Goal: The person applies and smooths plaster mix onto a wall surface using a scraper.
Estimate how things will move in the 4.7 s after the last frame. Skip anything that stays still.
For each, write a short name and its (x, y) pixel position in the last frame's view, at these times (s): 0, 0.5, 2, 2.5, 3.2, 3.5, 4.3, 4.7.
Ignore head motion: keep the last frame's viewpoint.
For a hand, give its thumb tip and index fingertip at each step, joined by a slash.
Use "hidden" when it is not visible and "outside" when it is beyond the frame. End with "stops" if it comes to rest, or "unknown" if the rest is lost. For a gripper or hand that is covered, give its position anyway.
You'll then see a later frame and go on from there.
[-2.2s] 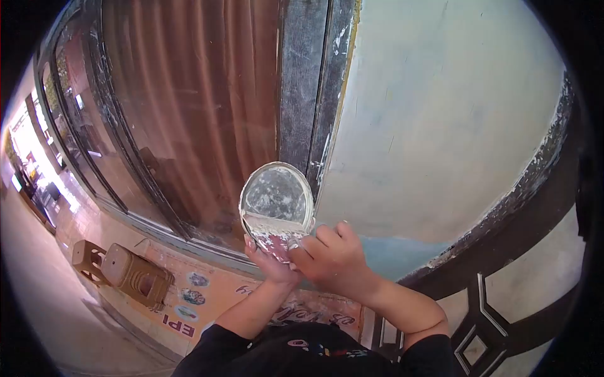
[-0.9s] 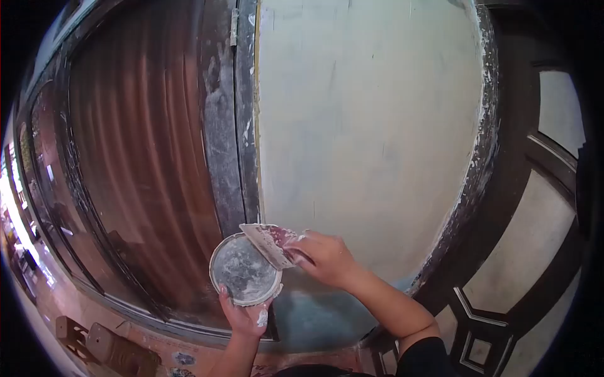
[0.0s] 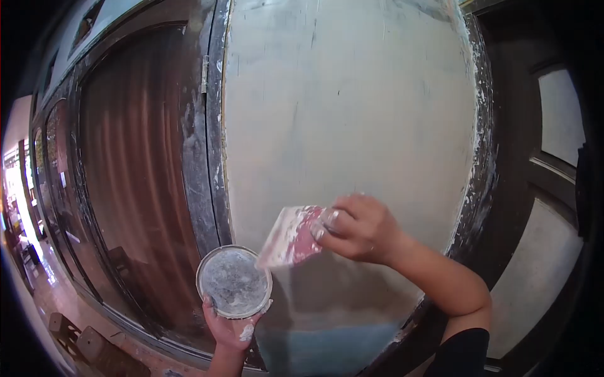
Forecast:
round plaster-coated plastic lid: (234, 282) (208, 277) (213, 280) (213, 285) (222, 289) (227, 291) (223, 296) (235, 294)
red plaster scraper: (294, 235) hidden outside outside outside outside outside outside
left hand: (206, 296)/(229, 274) (183, 294)/(203, 270) (187, 292)/(211, 275) (188, 297)/(211, 279) unknown
right hand: (330, 238)/(335, 237) outside outside outside outside outside outside outside

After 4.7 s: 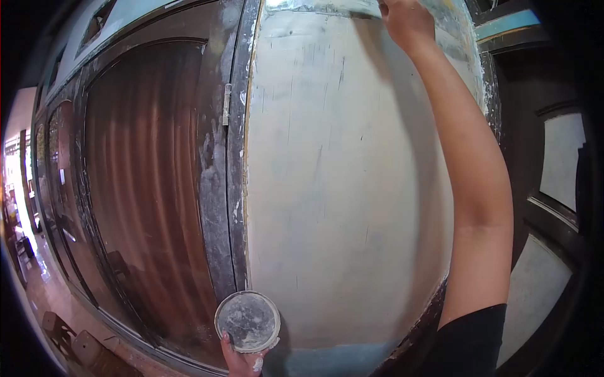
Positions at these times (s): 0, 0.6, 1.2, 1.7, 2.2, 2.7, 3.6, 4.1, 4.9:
round plaster-coated plastic lid: (247, 321) (242, 305) (258, 315) (252, 315) (250, 318) (239, 321) (229, 328) (241, 331) (281, 330)
red plaster scraper: (371, 7) (326, 132) (293, 302) (267, 314) (261, 319) (260, 327) (247, 337) (258, 334) (286, 331)
left hand: (223, 334)/(243, 317) (214, 316)/(239, 298) (222, 323)/(253, 307) (223, 325)/(249, 311) (219, 330)/(243, 315) (207, 326)/(234, 316) (196, 332)/(224, 323) (205, 333)/(233, 325) (250, 331)/(273, 323)
right hand: (384, 1)/outside (362, 128)/(352, 109) (308, 301)/(308, 293) (279, 312)/(281, 304) (277, 316)/(283, 301) (283, 335)/(273, 333) (265, 347)/(254, 341) (270, 344)/(260, 339) (299, 341)/(289, 339)

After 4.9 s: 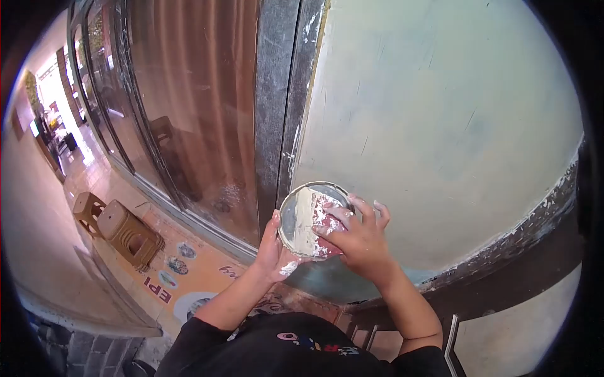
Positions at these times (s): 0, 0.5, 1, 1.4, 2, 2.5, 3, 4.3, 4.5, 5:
round plaster-coated plastic lid: (316, 220) (297, 209) (287, 198) (278, 196) (250, 191) (243, 196) (246, 185) (247, 177) (246, 173) (251, 179)
red plaster scraper: (322, 223) (312, 228) (290, 233) (275, 221) (264, 206) (298, 173) hidden hidden hidden hidden
left hand: (275, 210)/(310, 207) (259, 218)/(291, 205) (248, 221)/(278, 207) (239, 223)/(271, 208) (209, 207)/(240, 190) (204, 202)/(238, 191) (204, 195)/(236, 181) (201, 192)/(233, 175) stops
right hand: (333, 243)/(321, 236) (323, 242)/(321, 233) (309, 250)/(297, 233) (290, 237)/(287, 226) (282, 219)/(274, 211) (310, 178)/(316, 161) unknown

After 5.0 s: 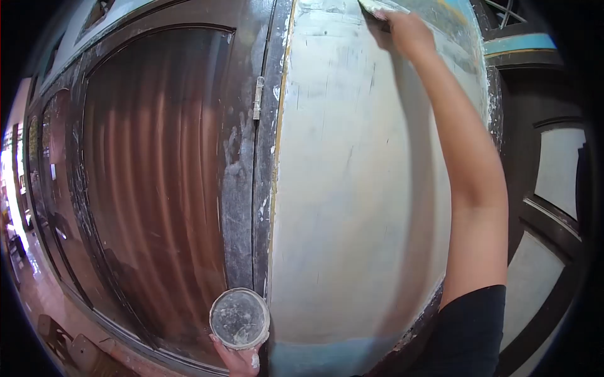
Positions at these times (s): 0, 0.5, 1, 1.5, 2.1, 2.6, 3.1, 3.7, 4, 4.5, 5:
round plaster-coated plastic lid: (240, 319) (245, 319) (243, 323) (251, 329) (268, 332) (310, 330) (335, 322) (331, 323) (331, 323) (340, 333) (330, 352)
red plaster scraper: (379, 9) (396, 28) (391, 49) (437, 50) (461, 66) (476, 78) (481, 91) (473, 92) (469, 105) (456, 180) (411, 277)
left hand: (208, 337)/(224, 318) (214, 340)/(231, 318) (213, 344)/(230, 323) (223, 351)/(238, 329) (238, 350)/(256, 331) (292, 355)/(296, 333) (314, 346)/(320, 324) (311, 340)/(316, 326) (307, 342)/(312, 324) (315, 350)/(327, 331) (304, 368)/(319, 352)
right hand: (398, 23)/(388, 13) (407, 48)/(398, 38) (412, 63)/(401, 52) (446, 66)/(440, 54) (482, 87)/(479, 77) (483, 76)/(481, 71) (494, 97)/(490, 90) (477, 94)/(476, 93) (476, 121)/(473, 117) (462, 198)/(460, 193) (412, 292)/(412, 284)

